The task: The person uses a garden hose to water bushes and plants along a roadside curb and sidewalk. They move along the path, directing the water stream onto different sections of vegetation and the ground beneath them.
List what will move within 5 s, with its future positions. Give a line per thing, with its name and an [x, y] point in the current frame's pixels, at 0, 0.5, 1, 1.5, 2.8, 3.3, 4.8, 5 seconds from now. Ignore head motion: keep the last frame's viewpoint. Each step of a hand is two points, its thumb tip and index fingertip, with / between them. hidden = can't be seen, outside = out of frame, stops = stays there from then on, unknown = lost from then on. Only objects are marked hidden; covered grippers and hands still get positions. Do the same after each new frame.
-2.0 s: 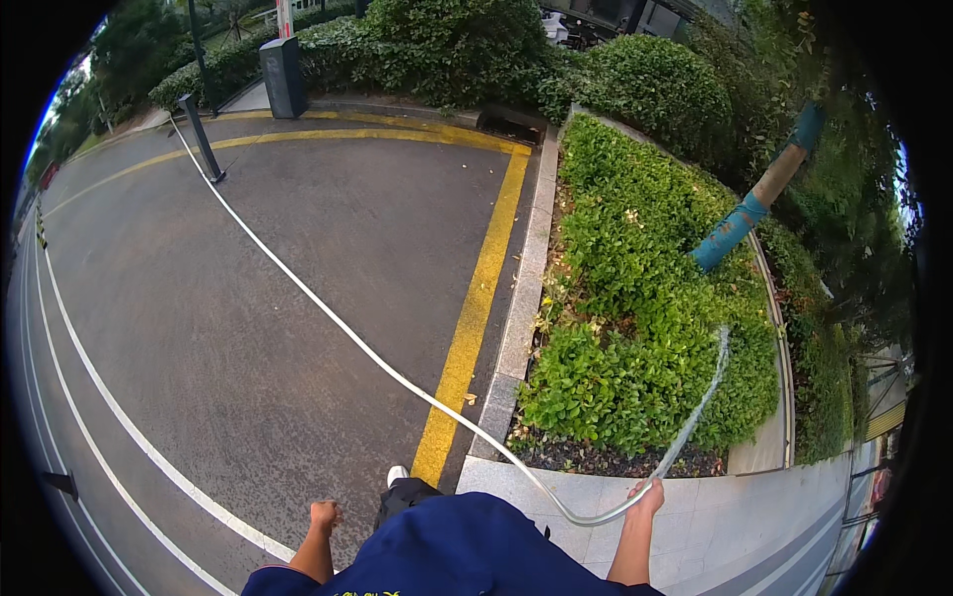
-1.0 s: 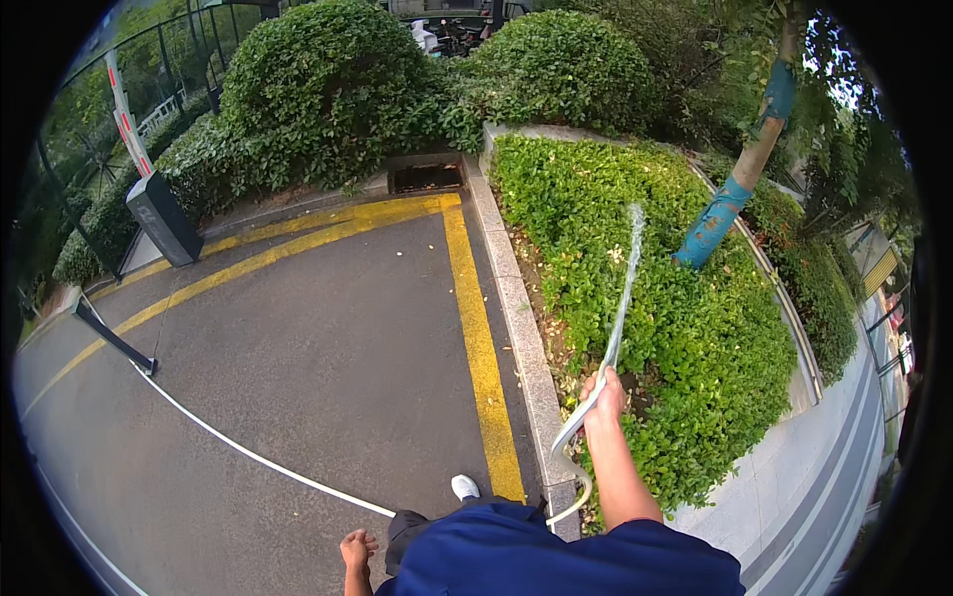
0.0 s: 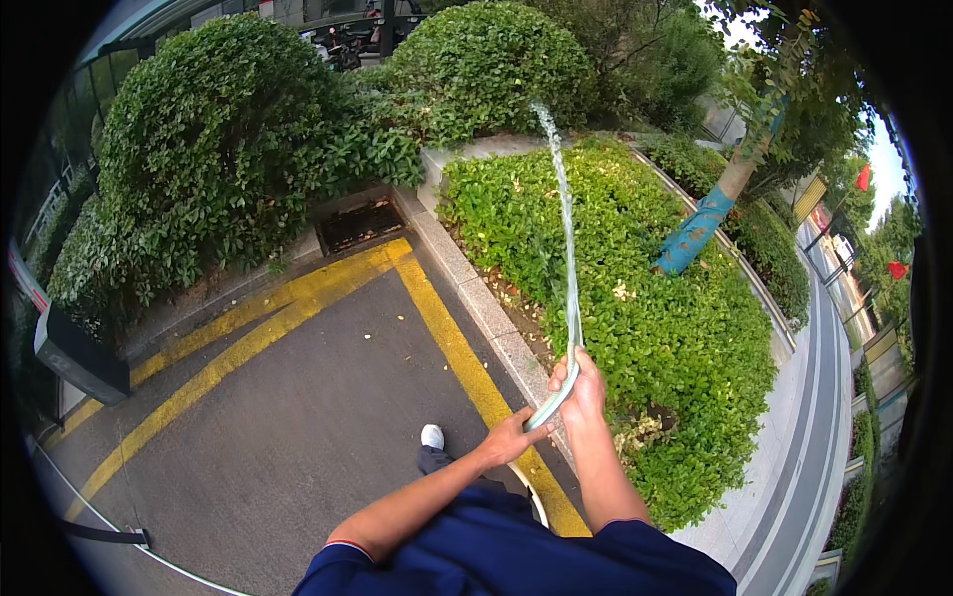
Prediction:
white garden hose: [551, 404] [505, 311] [481, 253] [457, 221] [450, 201] [442, 203] [457, 229] [450, 230]
left hand: [555, 432]/[537, 423] [511, 342]/[492, 356] [486, 282]/[479, 295] [461, 246]/[454, 259] [453, 221]/[449, 234] [439, 214]/[451, 222] [479, 194]/[473, 204] [472, 195]/[467, 203]
right hand: [581, 347]/[570, 356] [522, 264]/[514, 269] [496, 212]/[488, 217] [467, 185]/[461, 191] [461, 171]/[455, 176] [462, 177]/[453, 181] [435, 246]/[435, 259] [430, 246]/[434, 262]

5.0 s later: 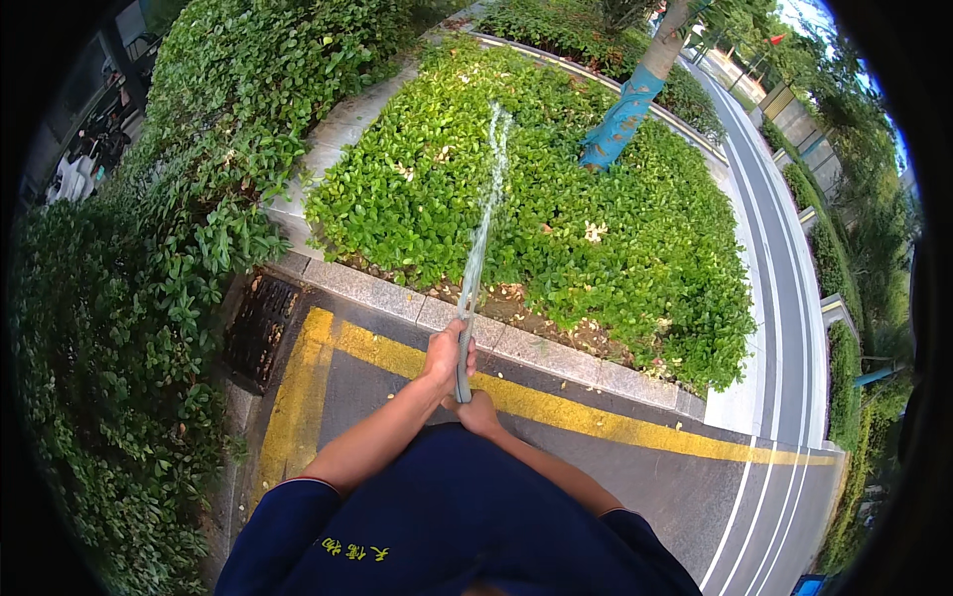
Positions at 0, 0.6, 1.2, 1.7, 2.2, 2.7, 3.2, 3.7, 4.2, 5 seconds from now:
white garden hose: [463, 378] [470, 379] [454, 378] [443, 382] [470, 381] [474, 376] [478, 378] [479, 383] [487, 377] [483, 362]
left hand: [463, 321]/[469, 340] [481, 329]/[484, 347] [450, 327]/[460, 343] [437, 328]/[447, 345] [480, 328]/[483, 345] [491, 330]/[492, 346] [495, 329]/[496, 347] [495, 331]/[496, 348] [507, 333]/[508, 354] [514, 369]/[504, 378]
right hand: [444, 401]/[459, 410] [452, 402]/[466, 410] [451, 405]/[465, 405] [443, 412]/[457, 414] [455, 407]/[470, 421] [462, 410]/[472, 417] [465, 408]/[475, 418] [463, 409]/[474, 420] [468, 403]/[476, 412] [471, 401]/[476, 406]

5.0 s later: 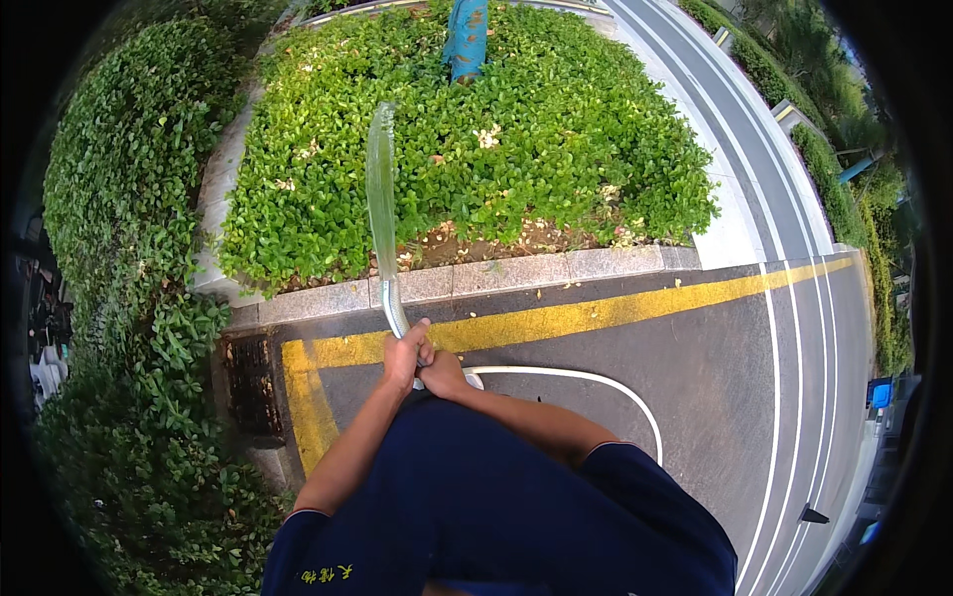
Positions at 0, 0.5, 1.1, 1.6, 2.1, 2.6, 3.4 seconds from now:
white garden hose: [401, 328] [423, 312] [422, 314] [437, 309] [440, 300] [447, 300] [454, 300]
left hand: [426, 321]/[422, 335] [436, 312]/[431, 329] [436, 309]/[433, 324] [456, 306]/[453, 321] [459, 299]/[458, 313] [466, 298]/[464, 314] [473, 302]/[471, 320]
right hand: [413, 368]/[425, 370] [432, 359]/[441, 361] [434, 362]/[446, 365] [447, 358]/[462, 357] [449, 351]/[464, 351] [456, 346]/[466, 350] [459, 349]/[471, 352]

